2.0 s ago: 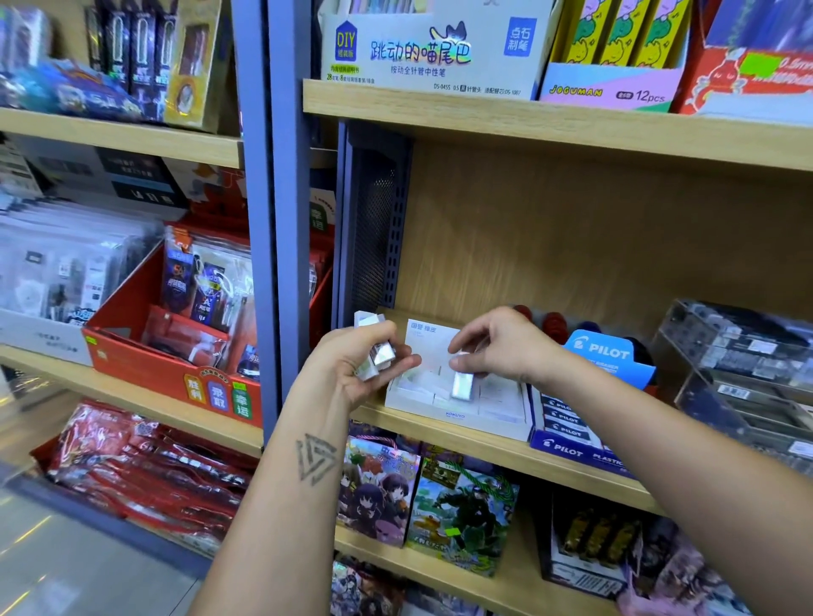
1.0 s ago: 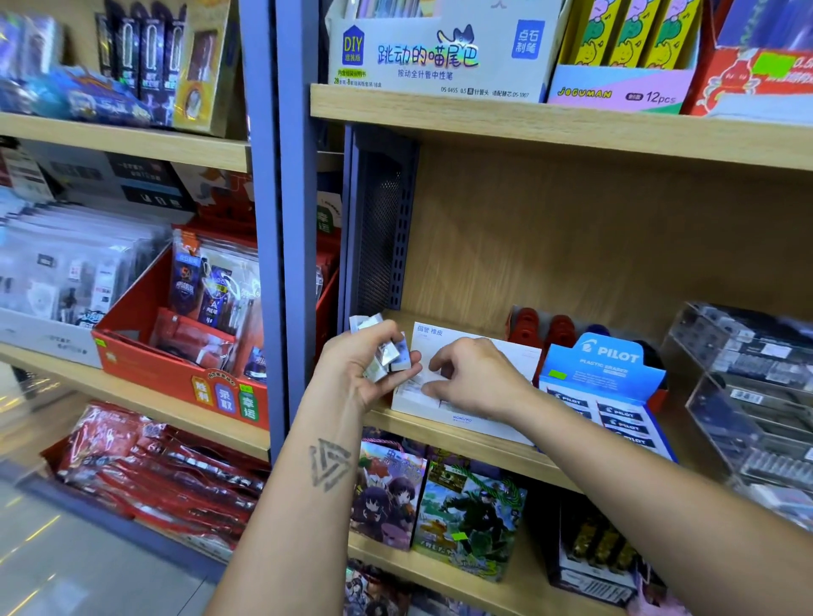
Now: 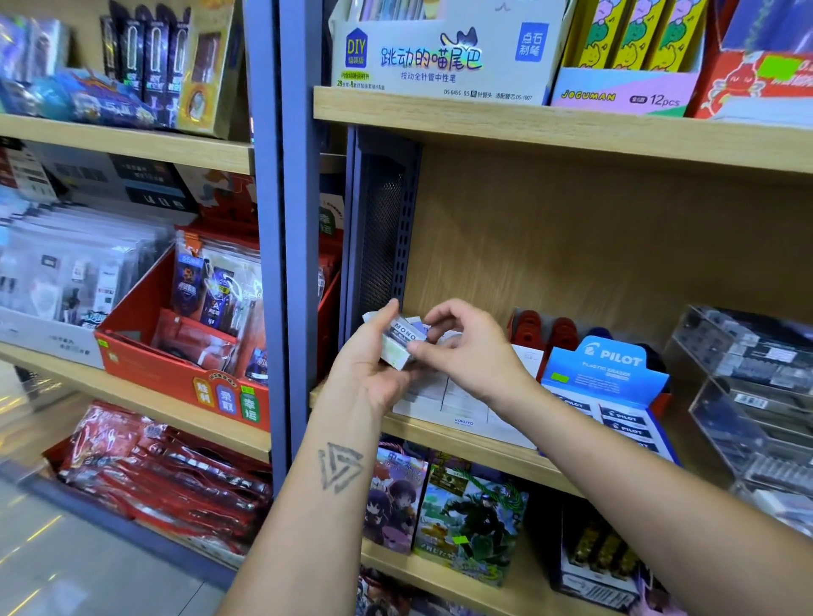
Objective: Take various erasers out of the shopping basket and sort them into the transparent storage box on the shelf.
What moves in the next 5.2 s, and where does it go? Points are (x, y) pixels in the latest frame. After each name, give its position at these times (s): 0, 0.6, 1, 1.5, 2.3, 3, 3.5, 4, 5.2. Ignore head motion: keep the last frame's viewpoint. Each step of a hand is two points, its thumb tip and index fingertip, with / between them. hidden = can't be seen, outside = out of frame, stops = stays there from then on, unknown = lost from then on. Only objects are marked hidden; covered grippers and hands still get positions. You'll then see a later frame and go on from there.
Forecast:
bunch of assorted erasers: (398, 340) (400, 341) (368, 344) (394, 339) (418, 358) (397, 360) (379, 348) (397, 357) (757, 412)
white wrapped eraser: hidden hidden hidden hidden hidden (436, 343) (418, 383) (422, 391) hidden
left hand: (405, 301)/(424, 322) (403, 302)/(414, 320) (377, 307)/(377, 323) (398, 325)/(406, 320) (426, 355)/(439, 337) (410, 356)/(413, 344) (393, 343)/(382, 333) (429, 353)/(411, 337) outside
right hand: (407, 349)/(421, 328) (401, 361)/(422, 335) (447, 364)/(448, 354) (440, 372)/(429, 374) (426, 324)/(427, 347) (441, 366)/(434, 339) (426, 397)/(431, 382) (430, 389)/(428, 385) outside

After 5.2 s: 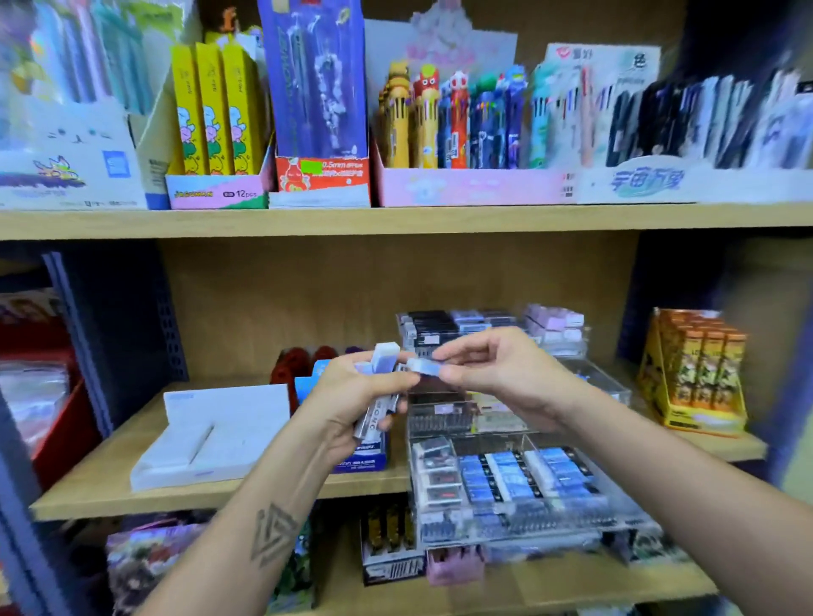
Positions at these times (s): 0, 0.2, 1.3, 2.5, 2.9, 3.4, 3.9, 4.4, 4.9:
bunch of assorted erasers: (379, 391) (411, 398) (543, 440) (558, 438) (563, 445) (561, 438) (461, 330) (467, 317) (472, 334)
light blue MONO eraser: (424, 366) (471, 369) hidden hidden hidden hidden hidden hidden hidden
left hand: (421, 382)/(419, 371) (457, 385)/(449, 373) (568, 427)/(585, 429) (594, 398)/(591, 429) (584, 450)/(592, 434) (578, 438)/(586, 433) (474, 327)/(477, 322) (481, 334)/(479, 320) (493, 326)/(495, 323)
right hand: (445, 378)/(440, 361) (484, 393)/(480, 361) (628, 434)/(614, 436) (619, 457)/(614, 440) (642, 444)/(621, 449) (592, 433)/(574, 413) (530, 317)/(533, 310) (519, 323)/(509, 319) (491, 344)/(493, 321)

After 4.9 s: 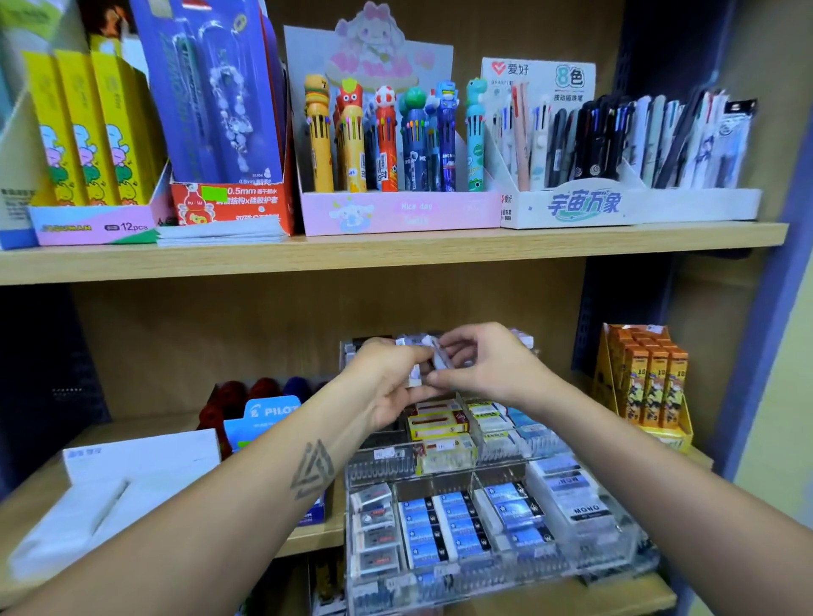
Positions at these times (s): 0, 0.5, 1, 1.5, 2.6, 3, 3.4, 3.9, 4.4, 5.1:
grey MONO eraser: (440, 356) (546, 434) (583, 507) (591, 513) hidden hidden hidden hidden hidden hidden
pale blue sleeved eraser: hidden (493, 419) (547, 463) (561, 472) (561, 471) hidden hidden hidden hidden hidden
left hand: (436, 358)/(439, 354) (496, 425)/(507, 415) (549, 498)/(540, 463) (566, 483)/(549, 455) (527, 491)/(548, 498) (478, 529)/(486, 534) outside outside outside outside
right hand: (432, 379)/(435, 353) (556, 448)/(558, 436) (600, 514)/(595, 502) (581, 494)/(567, 456) (577, 463)/(559, 451) (515, 546)/(486, 526) outside outside outside outside

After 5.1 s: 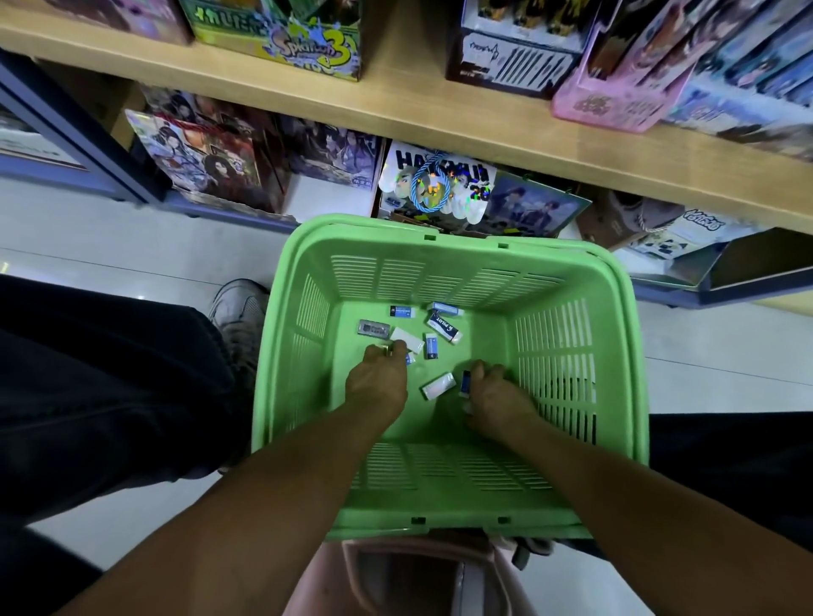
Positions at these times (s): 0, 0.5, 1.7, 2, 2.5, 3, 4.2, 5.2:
bunch of mostly white erasers: hidden hidden (402, 335) (396, 345) (386, 368) (384, 371) (401, 333) hidden
left hand: (390, 389)/(392, 347) (398, 377)/(406, 364) (433, 318)/(424, 329) (413, 338)/(398, 326) (403, 362)/(393, 343) (407, 364)/(398, 345) (442, 341)/(418, 319) unknown
right hand: (470, 409)/(480, 364) (443, 407)/(466, 366) (407, 362)/(403, 354) (438, 347)/(442, 349) (449, 367)/(461, 365) (419, 374)/(431, 378) (435, 340)/(437, 334) unknown

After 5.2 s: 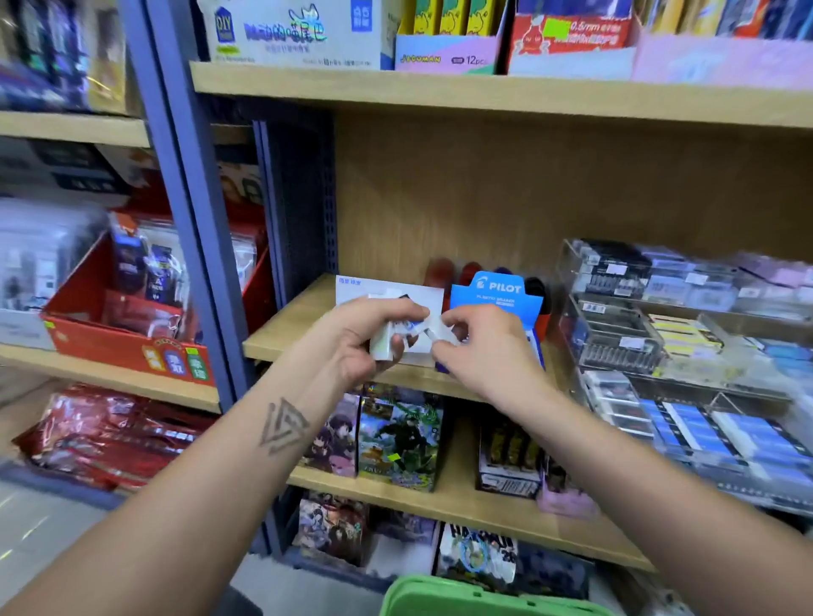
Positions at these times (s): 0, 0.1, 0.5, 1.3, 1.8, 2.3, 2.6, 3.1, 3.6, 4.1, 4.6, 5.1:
bunch of mostly white erasers: (391, 338) (360, 293) (289, 294) (303, 301) (328, 296) (333, 303) (324, 302) (322, 308) (338, 314) (328, 313) (330, 303) (337, 289)
white wrapped eraser: (438, 334) (417, 296) (365, 327) hidden hidden hidden hidden hidden hidden hidden hidden hidden
white wrapped eraser: hidden hidden hidden hidden hidden hidden (360, 285) (384, 313) hidden hidden hidden hidden
white wrapped eraser: hidden hidden hidden hidden hidden hidden hidden hidden hidden (378, 294) (398, 327) hidden
left hand: (423, 316)/(412, 307) (401, 288)/(383, 280) (319, 289)/(302, 282) (337, 293)/(324, 284) (351, 299)/(356, 281) (353, 300)/(358, 287) (339, 291)/(346, 287) (340, 292)/(339, 291) (360, 307)/(366, 294) (345, 302)/(351, 291) (339, 286)/(346, 275) (340, 257)/(343, 261)
right hand: (437, 336)/(431, 328) (428, 313)/(425, 306) (370, 331)/(367, 319) (335, 306)/(335, 276) (348, 277)/(338, 265) (350, 286)/(340, 269) (369, 294)/(368, 279) (386, 316)/(396, 303) (357, 277)/(350, 271) (390, 286)/(388, 282) (386, 322)/(387, 321) (351, 301)/(348, 287)

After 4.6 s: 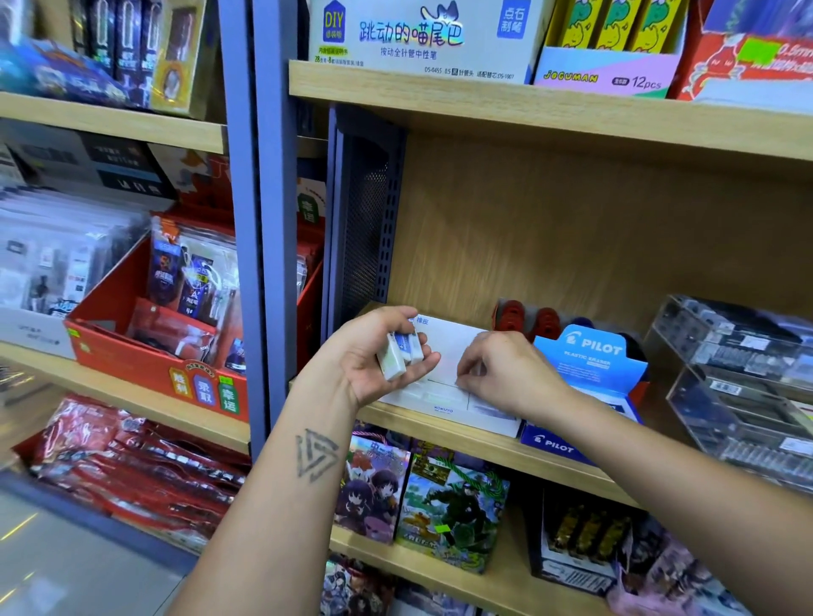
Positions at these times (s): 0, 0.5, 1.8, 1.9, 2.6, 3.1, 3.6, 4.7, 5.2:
bunch of mostly white erasers: (399, 352) (408, 335) (412, 357) (414, 352) (393, 375) (412, 355) (444, 362) hidden hidden
white wrapped eraser: hidden hidden hidden hidden (465, 342) (450, 400) hidden hidden hidden
left hand: (412, 333)/(420, 320) (416, 299)/(417, 303) (438, 349)/(444, 334) (440, 351)/(448, 327) (441, 349)/(438, 341) (422, 390)/(422, 365) (480, 361)/(486, 347) outside outside
right hand: (458, 378)/(458, 377) (429, 354)/(426, 337) (469, 374)/(454, 380) (483, 345)/(464, 348) (477, 363)/(475, 337) (457, 407)/(467, 397) (519, 363)/(505, 328) outside outside

